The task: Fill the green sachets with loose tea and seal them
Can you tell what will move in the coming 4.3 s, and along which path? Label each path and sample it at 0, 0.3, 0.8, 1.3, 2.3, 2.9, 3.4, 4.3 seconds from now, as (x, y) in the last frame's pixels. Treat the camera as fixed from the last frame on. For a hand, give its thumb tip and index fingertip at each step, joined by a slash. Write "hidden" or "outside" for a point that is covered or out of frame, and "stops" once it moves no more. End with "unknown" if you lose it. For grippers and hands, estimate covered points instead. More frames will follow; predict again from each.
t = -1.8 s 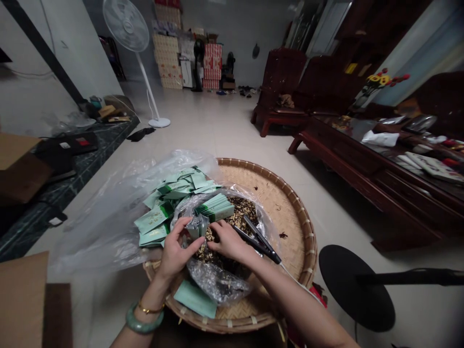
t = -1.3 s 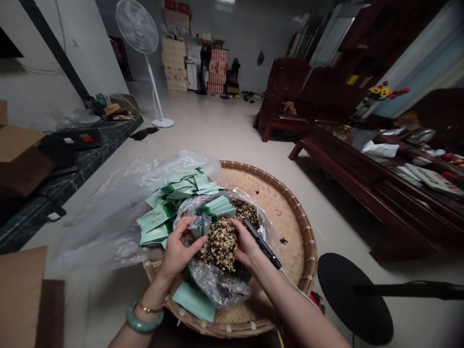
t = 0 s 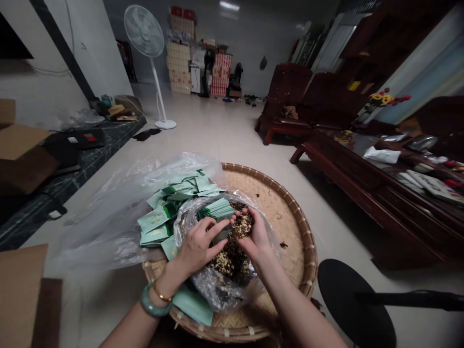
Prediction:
handful of loose tea: (242, 225) (246, 218) (236, 214) (234, 216) hidden hidden hidden hidden
left hand: (223, 239)/(228, 220) (223, 238)/(225, 226) (222, 235)/(223, 234) (224, 235)/(222, 235) (221, 234)/(225, 233) (216, 231)/(224, 229) (213, 231)/(222, 230) (214, 232)/(217, 234)
right hand: (247, 207)/(246, 212) (252, 201)/(251, 205) (245, 197)/(241, 200) (242, 198)/(234, 203) (242, 215)/(236, 213) (228, 276)/(224, 260) (231, 265)/(226, 241) (226, 230)/(217, 222)

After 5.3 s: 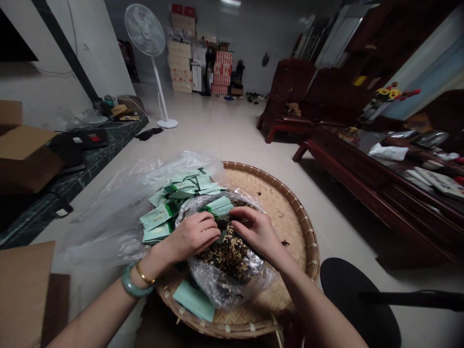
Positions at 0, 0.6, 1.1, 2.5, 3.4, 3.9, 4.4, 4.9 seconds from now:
green sachet: (221, 229) (220, 232) (220, 234) (220, 235) (230, 233) (222, 247) (224, 249) (220, 238)
left hand: (219, 235)/(220, 235) (217, 236)/(219, 235) (218, 237)/(220, 237) (220, 237)/(219, 237) (232, 248)/(233, 237) (231, 255)/(235, 246) (226, 252)/(234, 251) (225, 243)/(229, 235)
right hand: (233, 222)/(226, 214) (237, 227)/(230, 219) (237, 215)/(232, 212) (222, 242)/(222, 236) (234, 234)/(235, 241) (227, 262)/(230, 254) (239, 252)/(237, 254) (237, 229)/(235, 232)

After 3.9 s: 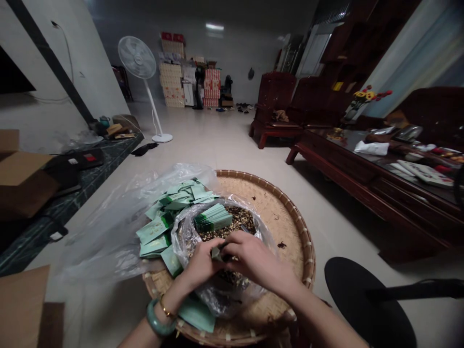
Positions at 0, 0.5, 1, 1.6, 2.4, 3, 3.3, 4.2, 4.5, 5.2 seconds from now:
green sachet: (217, 252) (219, 254) (214, 244) (211, 245) (215, 253) (216, 256) (218, 258) (221, 266) (224, 266) (219, 259)
black handheld heat sealer: (259, 252) (259, 252) (259, 252) (259, 252) (259, 252) (259, 252) (259, 252) (259, 252) (259, 252) (255, 238)
left hand: (227, 261)/(230, 251) (222, 258)/(229, 256) (220, 249)/(224, 241) (221, 249)/(222, 241) (216, 237)/(212, 253) (218, 238)/(218, 249) (220, 242)/(220, 243) (232, 254)/(230, 253) (237, 261)/(233, 260) (230, 250)/(230, 247)
right hand: (222, 266)/(225, 258) (233, 255)/(231, 258) (227, 232)/(226, 236) (228, 234)/(223, 228) (222, 237)/(225, 242) (219, 244)/(223, 242) (222, 245)/(226, 242) (229, 248)/(229, 248) (232, 246)/(230, 246) (256, 248)/(252, 232)

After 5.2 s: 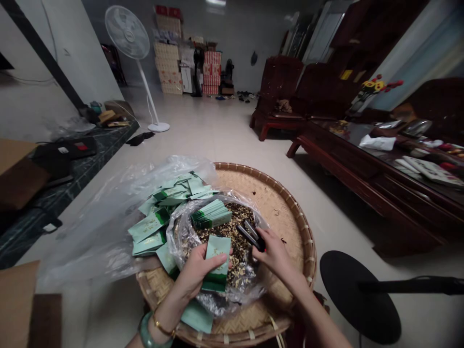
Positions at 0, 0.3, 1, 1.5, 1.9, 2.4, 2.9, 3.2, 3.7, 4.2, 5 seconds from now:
green sachet: (217, 263) (219, 263) (222, 263) (217, 262) (218, 261) (221, 255) (220, 262) (221, 262) (227, 252) (186, 187) hidden
black handheld heat sealer: (256, 240) (252, 248) (250, 246) (248, 246) (245, 245) (256, 242) stops
left hand: (230, 255)/(229, 249) (233, 260)/(231, 254) (234, 263)/(232, 258) (232, 257)/(229, 254) (231, 257)/(229, 254) (231, 250)/(230, 243) (225, 240)/(225, 251) (222, 241)/(227, 244) (219, 251)/(224, 247) (175, 198)/(171, 196) (221, 229)/(223, 230)
right hand: (256, 247)/(252, 230) (257, 259)/(245, 238) (247, 249)/(235, 239) (248, 251)/(237, 240) (244, 249)/(235, 237) (250, 242)/(248, 230) (230, 246)/(230, 254) (232, 246)/(229, 245) (241, 256)/(246, 233) (252, 239)/(250, 232) (244, 248)/(237, 246)

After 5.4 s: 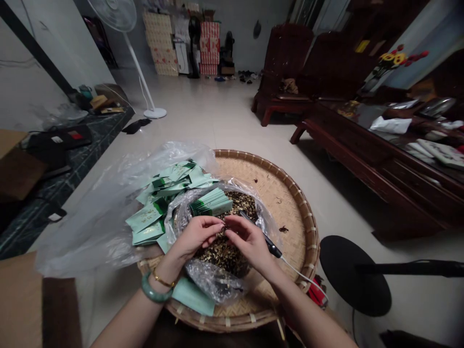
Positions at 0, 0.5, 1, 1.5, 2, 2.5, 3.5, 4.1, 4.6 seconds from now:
green sachet: hidden hidden hidden hidden hidden (215, 207) (218, 213) (231, 200) (221, 225)
black handheld heat sealer: (262, 239) (262, 239) (262, 239) (254, 228) (264, 229) stops
left hand: (226, 226)/(225, 227) (220, 227)/(221, 232) (200, 214)/(206, 210) (200, 214)/(201, 212) (199, 215)/(199, 219) (198, 217)/(197, 220) (203, 221)/(201, 224) (196, 213)/(196, 215) (219, 231)/(222, 230)
right hand: (227, 232)/(225, 220) (226, 228)/(223, 227) (233, 235)/(224, 229) (256, 231)/(252, 213) (234, 216)/(232, 201) (235, 206)/(230, 196) (237, 208)/(231, 198) (247, 200)/(246, 195) (238, 224)/(233, 210)

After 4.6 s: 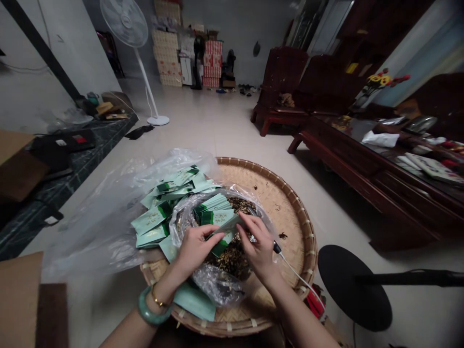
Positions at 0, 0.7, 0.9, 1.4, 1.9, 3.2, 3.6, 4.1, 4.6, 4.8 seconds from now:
green sachet: (225, 227) (230, 225) (231, 228) (228, 231) (224, 229) (211, 218) (210, 219) (220, 227) (222, 231) (220, 233)
handful of loose tea: hidden hidden hidden hidden hidden (234, 240) (235, 240) (249, 213) (234, 215) (230, 220)
left hand: (224, 233)/(226, 232) (217, 227)/(220, 222) (221, 226)/(225, 221) (223, 239)/(233, 220) (222, 236)/(227, 217) (209, 224)/(208, 211) (209, 226)/(210, 211) (218, 232)/(220, 217) (223, 234)/(223, 218) (223, 233)/(222, 217)
right hand: (242, 227)/(238, 213) (241, 231)/(237, 231) (232, 238)/(225, 232) (234, 227)/(225, 237) (225, 227)/(229, 242) (231, 238)/(230, 227) (246, 217)/(235, 224) (266, 196)/(250, 198) (256, 200)/(237, 199) (255, 205)/(233, 203)

